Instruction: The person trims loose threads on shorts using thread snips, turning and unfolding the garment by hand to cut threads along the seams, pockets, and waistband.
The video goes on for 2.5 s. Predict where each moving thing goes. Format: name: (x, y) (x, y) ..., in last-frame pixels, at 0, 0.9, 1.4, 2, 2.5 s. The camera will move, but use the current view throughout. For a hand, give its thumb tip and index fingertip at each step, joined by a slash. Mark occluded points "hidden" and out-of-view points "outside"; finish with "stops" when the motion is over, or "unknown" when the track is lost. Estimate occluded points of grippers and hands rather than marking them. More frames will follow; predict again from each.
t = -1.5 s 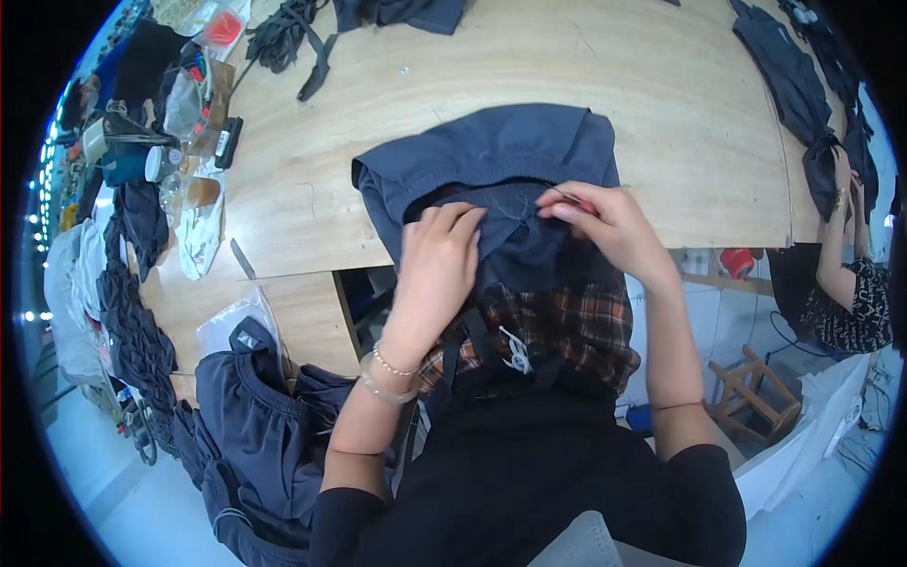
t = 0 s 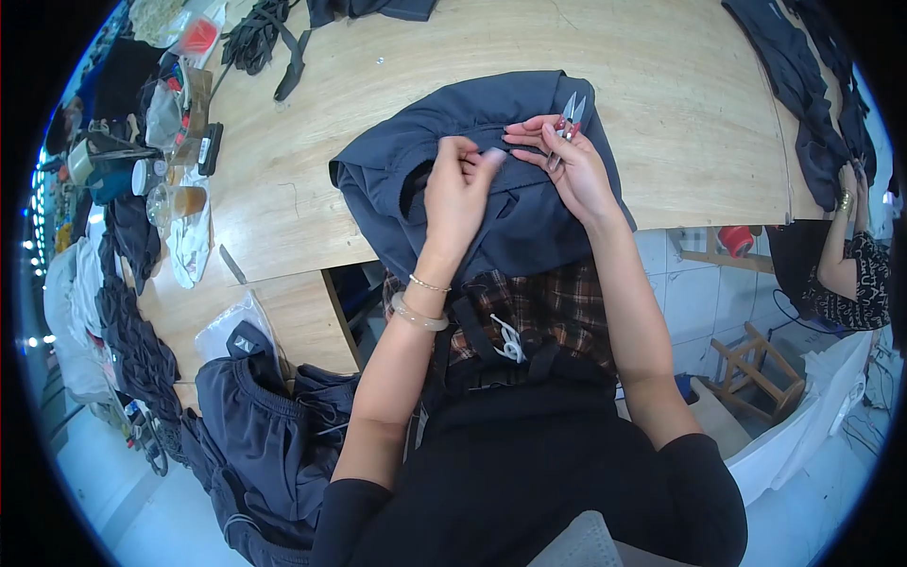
red-handled thread snips: (567, 128) (573, 130) (527, 152) stops
right hand: (547, 121)/(527, 125) (572, 118)/(557, 133) (530, 159)/(536, 143) (526, 161)/(531, 147) (526, 165)/(537, 151)

